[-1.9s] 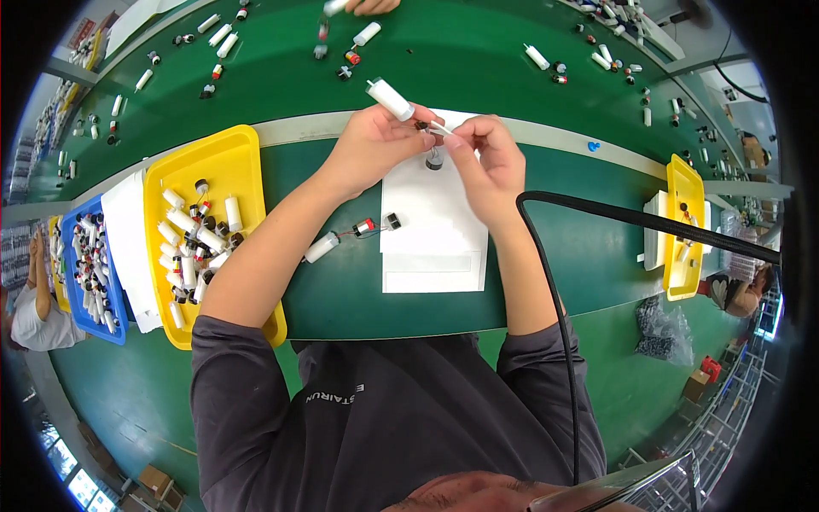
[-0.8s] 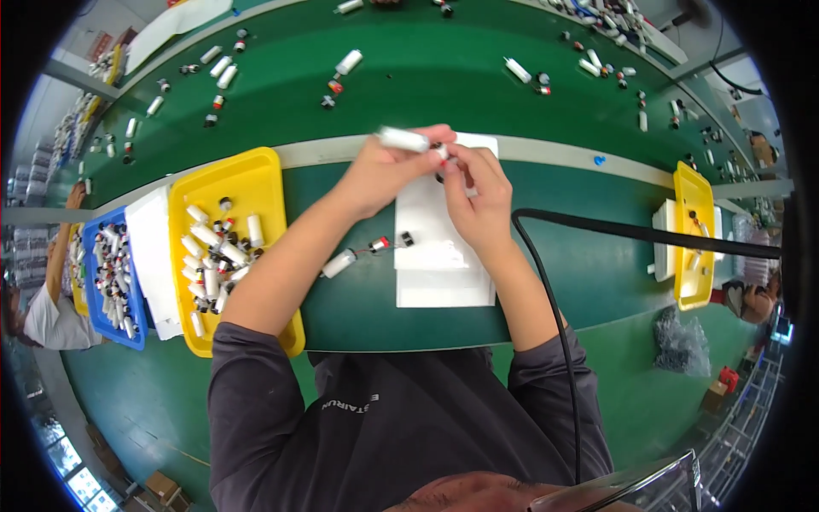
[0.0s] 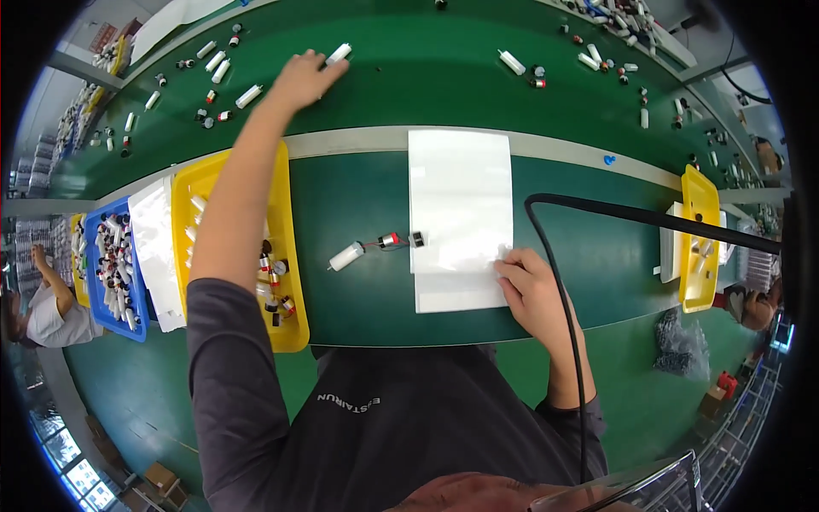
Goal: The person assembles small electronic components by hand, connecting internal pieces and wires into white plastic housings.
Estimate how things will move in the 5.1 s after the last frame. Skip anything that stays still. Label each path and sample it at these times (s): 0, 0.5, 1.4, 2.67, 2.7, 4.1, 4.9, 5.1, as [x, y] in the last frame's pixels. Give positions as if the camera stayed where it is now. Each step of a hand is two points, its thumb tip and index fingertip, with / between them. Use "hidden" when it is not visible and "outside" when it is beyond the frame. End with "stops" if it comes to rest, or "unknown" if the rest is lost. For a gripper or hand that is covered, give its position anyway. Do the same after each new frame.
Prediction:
white cylinder assembly with wired motor and cap: [338, 55] [496, 142] [448, 100] [444, 104] [444, 105] [447, 132] [461, 135] [465, 138]
small white adhesive strip: hidden hidden [486, 116] [485, 129] [485, 128] [467, 153] [478, 148] [472, 144]
left hand: [331, 65]/[315, 51] [483, 148]/[485, 149] [441, 115]/[468, 120] [463, 145]/[466, 122] [463, 145]/[466, 122] [469, 166]/[477, 141] [471, 151]/[478, 134] [468, 155]/[476, 129]
right hand: [505, 281]/[501, 262] [509, 278]/[504, 263] [451, 189]/[493, 133] [470, 160]/[494, 136] [469, 160]/[493, 137] [479, 155]/[479, 161] [482, 152]/[490, 140] [480, 153]/[483, 135]

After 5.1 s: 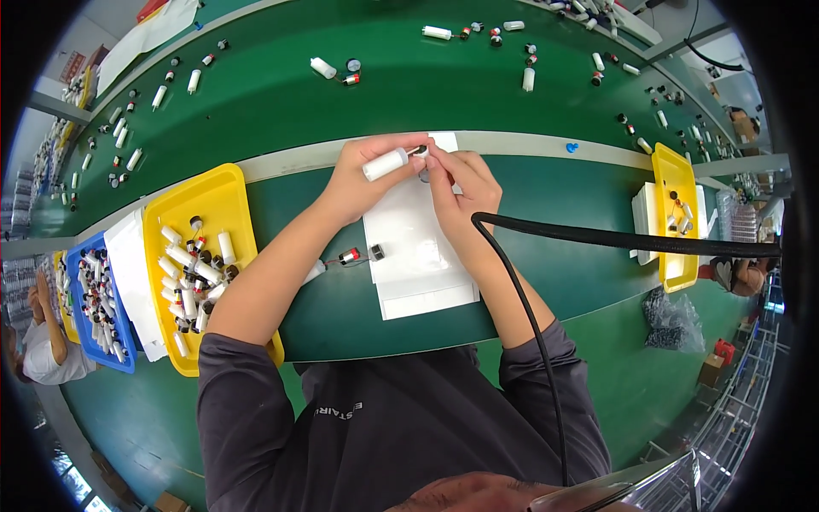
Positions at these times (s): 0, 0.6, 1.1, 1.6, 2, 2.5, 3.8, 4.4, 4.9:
white cylinder assembly with wired motor and cap: [385, 164] [264, 91] [129, 164] stops
white cylinder assembly with wired motor and cap: [322, 68] [322, 68] [308, 62] [291, 56] [373, 126] [373, 130] [422, 140] [391, 126] [417, 133]
small white adhesive strip: hidden hidden hidden hidden hidden [446, 229] [422, 154] [435, 161] [435, 168]
left hand: [418, 166]/[425, 138] [265, 84]/[263, 70] [306, 70]/[279, 82] [297, 63]/[312, 67] [372, 134]/[396, 145] [378, 137]/[404, 146] [421, 171]/[439, 157] [426, 173]/[436, 143] [437, 183]/[450, 148]
right hand: [430, 163]/[431, 144] [433, 214]/[429, 205] [405, 319]/[398, 305] [412, 326]/[406, 317] [410, 321]/[403, 308] [429, 263]/[445, 232] [437, 190]/[428, 169] [439, 183]/[445, 168] [445, 164]/[444, 161]

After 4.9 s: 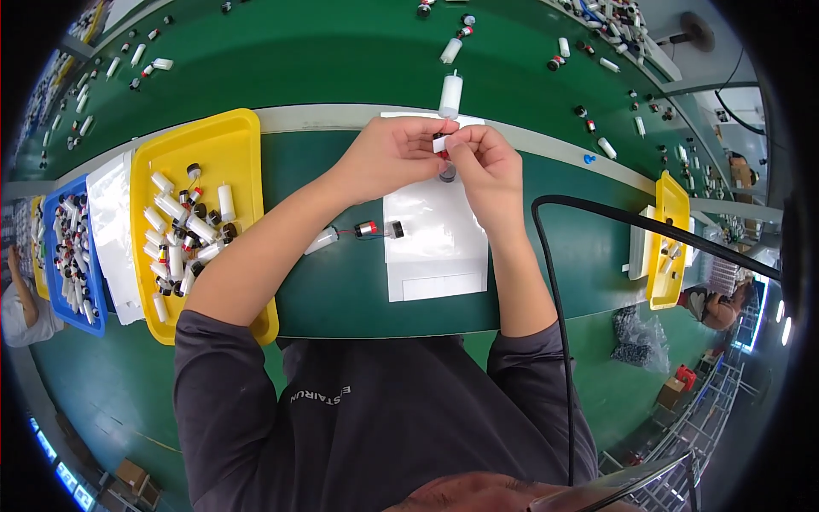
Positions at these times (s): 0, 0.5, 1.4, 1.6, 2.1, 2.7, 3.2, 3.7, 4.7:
white cylinder assembly with wired motor and cap: [450, 96] [443, 67] outside stops
white cylinder assembly with wired motor and cap: [450, 50] [450, 50] [475, 37] [519, 138] [457, 128] [487, 100] [525, 102] [531, 98] [559, 109]
small white adhesive strip: [440, 145] [433, 102] hidden hidden hidden hidden hidden hidden hidden
small white adhesive strip: hidden hidden [436, 288] [432, 288] [463, 338] [494, 125] [509, 128] [489, 134] [509, 144]
left hand: [441, 157]/[457, 129] [426, 98]/[433, 81] [455, 21]/[458, 22] [465, 71]/[484, 119] [443, 125]/[457, 131] [458, 129]/[480, 113] [480, 141]/[491, 122] [482, 141]/[493, 121] [505, 155]/[515, 131]
right hand: [451, 142]/[449, 140] [456, 164]/[455, 145] [445, 301]/[452, 292] [444, 302]/[449, 287] [471, 322]/[474, 315] [465, 165]/[498, 130] [487, 161]/[517, 135] [490, 160]/[502, 141] [512, 142]/[511, 144]

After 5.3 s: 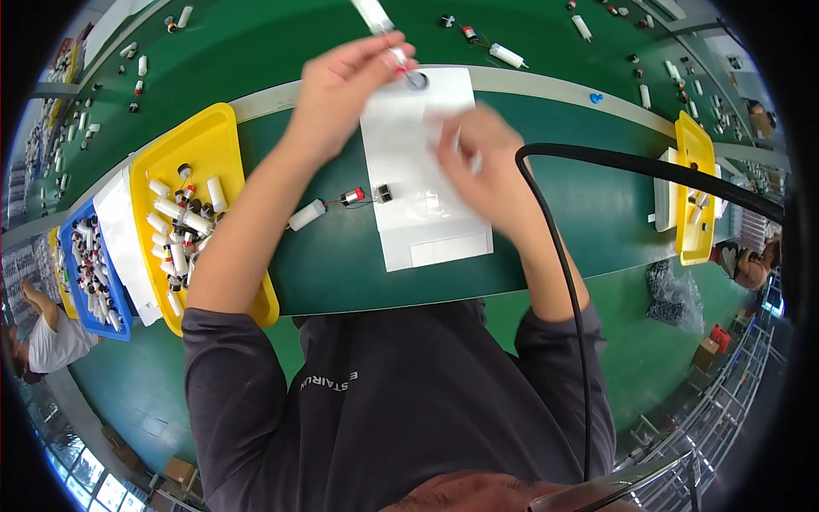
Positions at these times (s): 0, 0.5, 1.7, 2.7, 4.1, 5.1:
white cylinder assembly with wired motor and cap: [372, 14] [194, 36] stops
white cylinder assembly with wired motor and cap: [507, 55] [507, 55] [406, 64] [418, 63] [500, 50] [470, 34]
small white adhesive strip: hidden hidden [478, 78] [478, 84] [476, 100] [481, 90]
left hand: [389, 58]/[399, 39] [431, 23]/[438, 5] [407, 65]/[439, 72] [459, 101]/[462, 78] [465, 117]/[471, 82] [455, 94]/[456, 71]
right hand: [437, 163]/[433, 143] [437, 272]/[438, 262] [454, 143]/[481, 106] [460, 116]/[485, 93] [485, 106]/[485, 105] [468, 112]/[489, 96]

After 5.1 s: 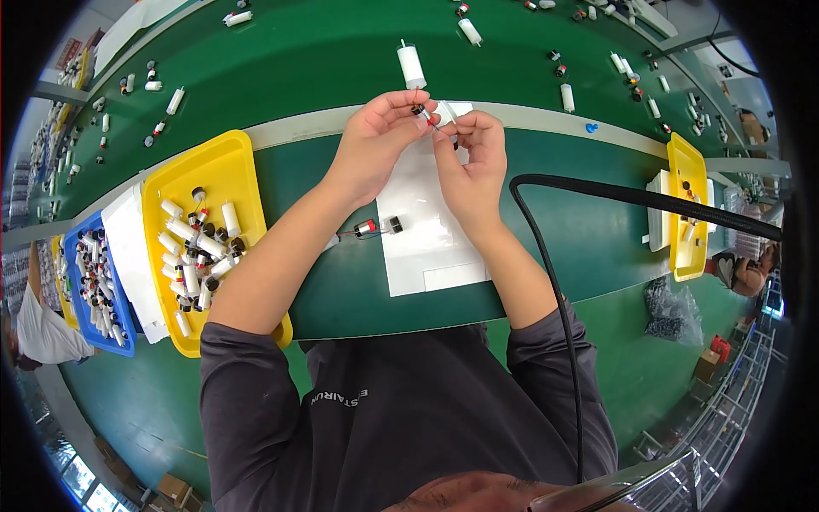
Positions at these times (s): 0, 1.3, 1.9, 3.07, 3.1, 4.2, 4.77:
white cylinder assembly with wired motor and cap: [411, 67] [434, 85] [279, 51] [265, 46] stops
white cylinder assembly with wired motor and cap: [470, 31] [470, 31] [470, 31] [416, 101] [422, 100] [441, 80] [473, 104]
small white adhesive strip: [450, 113] [435, 122] hidden hidden hidden hidden hidden
small white adhesive strip: hidden hidden hidden [493, 96] [494, 96] [490, 112] [515, 97]
left hand: [422, 119]/[425, 96] [434, 131]/[443, 110] [295, 53]/[296, 31] [451, 123]/[466, 112] [455, 126]/[469, 113] [470, 126]/[468, 109] [480, 164]/[489, 133]
right hand: [438, 136]/[457, 118] [444, 128]/[448, 124] [443, 295]/[437, 277] [458, 153]/[491, 106] [462, 151]/[492, 106] [472, 146]/[493, 119] [501, 114]/[517, 100]

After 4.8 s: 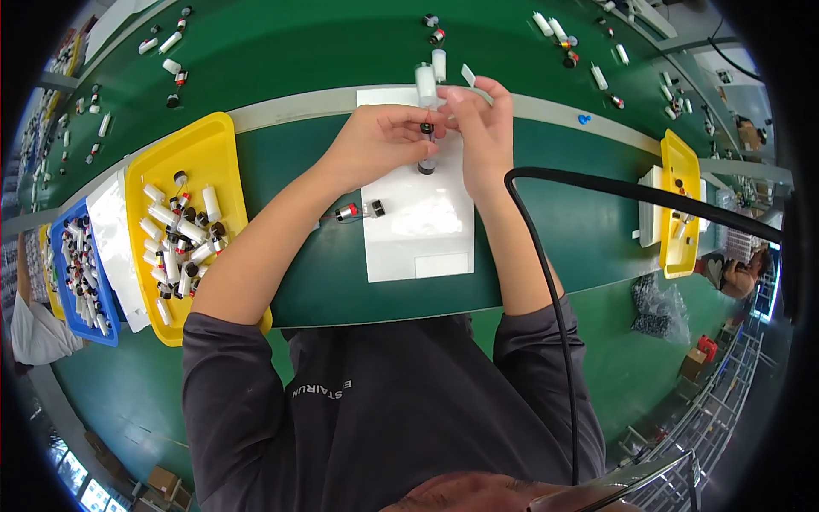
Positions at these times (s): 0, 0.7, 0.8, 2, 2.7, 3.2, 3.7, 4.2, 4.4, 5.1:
white cylinder assembly with wired motor and cap: [426, 84] [444, 97] [445, 97] [452, 104] [449, 89] [418, 76] [213, 56] [185, 56] stops
white cylinder assembly with wired motor and cap: [439, 65] [439, 65] [439, 65] [439, 65] [439, 65] [439, 65] [439, 65] outside [390, 18] [426, 61]
small white adhesive strip: [468, 76] [476, 59] [477, 59] [494, 59] [438, 136] [430, 124] hidden hidden hidden hidden
small white adhesive strip: hidden hidden hidden hidden hidden hidden hidden [438, 275] [466, 213] [463, 81]
left hand: [429, 146]/[441, 115] [431, 152]/[440, 129] [429, 147]/[439, 125] [439, 158]/[454, 130] [445, 151]/[456, 119] [431, 128]/[448, 104] [222, 59]/[220, 36] [360, 24]/[377, 9] [395, 53]/[420, 40] [439, 115]/[454, 98]
right hand: [449, 93]/[474, 79] [438, 100]/[479, 69] [439, 100]/[481, 69] [476, 92]/[500, 68] [448, 129]/[447, 132] [443, 140]/[443, 121] [431, 284]/[427, 263] [452, 288]/[461, 276] [461, 229]/[479, 203] [455, 118]/[467, 92]

